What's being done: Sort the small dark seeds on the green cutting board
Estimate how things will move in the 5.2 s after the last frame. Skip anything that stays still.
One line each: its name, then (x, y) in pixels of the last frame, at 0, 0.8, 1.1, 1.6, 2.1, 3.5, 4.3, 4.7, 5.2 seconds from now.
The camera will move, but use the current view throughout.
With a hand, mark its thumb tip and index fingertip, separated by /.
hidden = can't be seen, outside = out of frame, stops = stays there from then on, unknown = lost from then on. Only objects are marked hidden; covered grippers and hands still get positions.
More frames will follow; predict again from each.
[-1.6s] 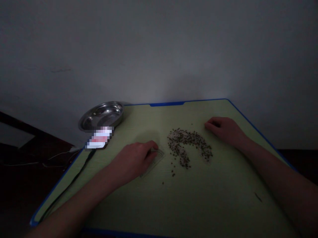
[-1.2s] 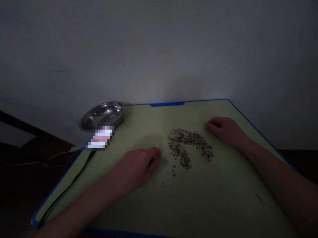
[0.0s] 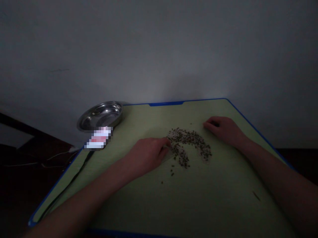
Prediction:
clear plastic protractor: (165, 152) (163, 162) (164, 164) (167, 158) (165, 147) (199, 170) (181, 173) (169, 186) (160, 197)
left hand: (166, 150)/(169, 149) (163, 157)/(168, 158) (163, 160)/(168, 160) (166, 154)/(171, 153) (162, 151)/(166, 135) (143, 132)/(144, 133) (147, 132)/(146, 133) (147, 134)/(147, 134) (147, 136)/(148, 136)
right hand: (205, 124)/(206, 129) (205, 123)/(207, 129) (205, 124)/(206, 129) (205, 124)/(207, 129) (173, 149)/(171, 144) (201, 172)/(199, 174) (189, 175)/(183, 170) (179, 188)/(170, 171) (172, 197)/(161, 180)

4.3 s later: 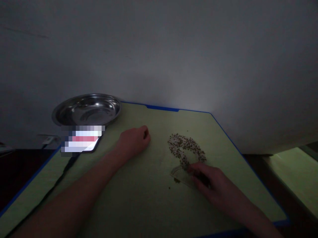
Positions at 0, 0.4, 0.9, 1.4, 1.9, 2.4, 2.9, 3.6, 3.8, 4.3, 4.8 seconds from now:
clear plastic protractor: (185, 177) (175, 190) (170, 203) (165, 184) (162, 211) (169, 227) (169, 233) (227, 166) (224, 155) (208, 142) (180, 123)
left hand: (148, 135)/(146, 136) (149, 137)/(147, 137) (149, 140)/(148, 140) (149, 140)/(148, 140) (149, 140)/(148, 140) (149, 140)/(148, 140) (147, 132)/(151, 130) (136, 131)/(142, 123) (134, 129)/(140, 124) (136, 127)/(140, 122) (129, 132)/(142, 123)
right hand: (194, 178)/(187, 174) (185, 191)/(175, 176) (182, 201)/(170, 185) (170, 181)/(162, 172) (166, 208)/(161, 199) (172, 221)/(168, 220) (174, 226)/(170, 228) (232, 163)/(229, 167) (231, 153)/(228, 157) (212, 139)/(211, 143) (183, 124)/(177, 116)

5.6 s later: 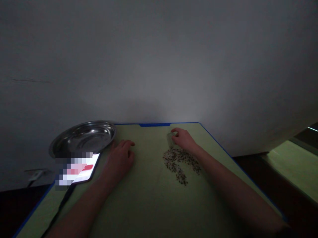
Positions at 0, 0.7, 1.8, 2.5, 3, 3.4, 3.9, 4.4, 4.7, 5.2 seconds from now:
clear plastic protractor: (172, 140) (192, 145) (213, 145) (207, 151) (209, 163) (211, 176) (194, 187) (196, 193) (184, 191) (211, 192)
pile of dark seeds and pale grains: (180, 163) (180, 163) (180, 163) (180, 163) (183, 162) (183, 164) (184, 175) (184, 175) (183, 171) (182, 166)
left hand: (130, 151)/(134, 146) (132, 149)/(134, 145) (133, 148)/(135, 143) (135, 147)/(132, 156) (133, 150)/(130, 158) (136, 154)/(130, 161) (135, 157)/(129, 162) (136, 159)/(130, 163) stops
right hand: (170, 135)/(171, 132) (191, 140)/(192, 138) (215, 142)/(212, 140) (207, 146)/(202, 146) (210, 159)/(205, 159) (210, 170)/(206, 171) (196, 180)/(192, 184) (197, 186)/(194, 191) (184, 184)/(182, 190) (210, 183)/(207, 185)

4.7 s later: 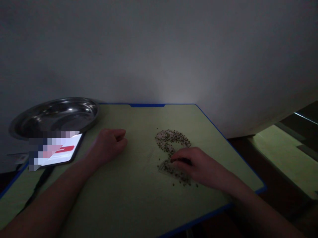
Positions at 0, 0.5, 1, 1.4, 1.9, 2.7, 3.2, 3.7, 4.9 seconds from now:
clear plastic protractor: (174, 169) (201, 169) (209, 182) (202, 177) (178, 174) (200, 197) (194, 198) (201, 205) (196, 192)
right hand: (175, 163)/(172, 169) (201, 161)/(197, 164) (210, 174)/(206, 178) (201, 168)/(200, 174) (180, 168)/(179, 174) (203, 190)/(199, 189) (198, 189)/(194, 190) (205, 198)/(201, 197) (199, 184)/(194, 185)

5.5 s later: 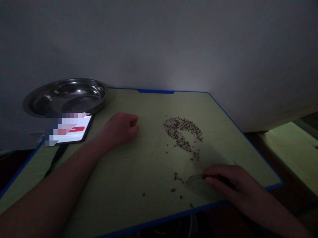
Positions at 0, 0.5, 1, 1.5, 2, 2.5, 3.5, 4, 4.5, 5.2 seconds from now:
clear plastic protractor: (202, 184) (196, 183) (196, 183) (197, 182) (194, 182) (193, 181) (193, 173) (194, 178) (195, 181) (189, 179)
right hand: (208, 180)/(201, 179) (202, 176)/(195, 177) (202, 175)/(195, 175) (202, 174)/(196, 175) (199, 175)/(193, 177) (197, 175)/(191, 177) (196, 167)/(190, 167) (198, 172)/(191, 171) (199, 174)/(192, 175) (192, 173)/(187, 175)

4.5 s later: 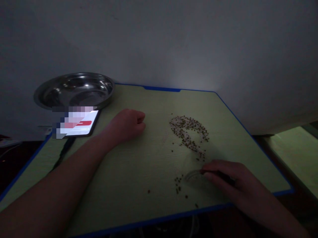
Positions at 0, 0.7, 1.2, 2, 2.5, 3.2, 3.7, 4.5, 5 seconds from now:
clear plastic protractor: (201, 180) (195, 178) (199, 175) (199, 180) (201, 173) (193, 174) (194, 171) (216, 178) (215, 182)
right hand: (205, 174)/(198, 175) (198, 172)/(193, 174) (203, 168)/(197, 167) (203, 174)/(196, 174) (205, 165)/(198, 164) (197, 167)/(190, 167) (198, 165)/(191, 165) (221, 171)/(213, 171) (220, 177)/(212, 176)

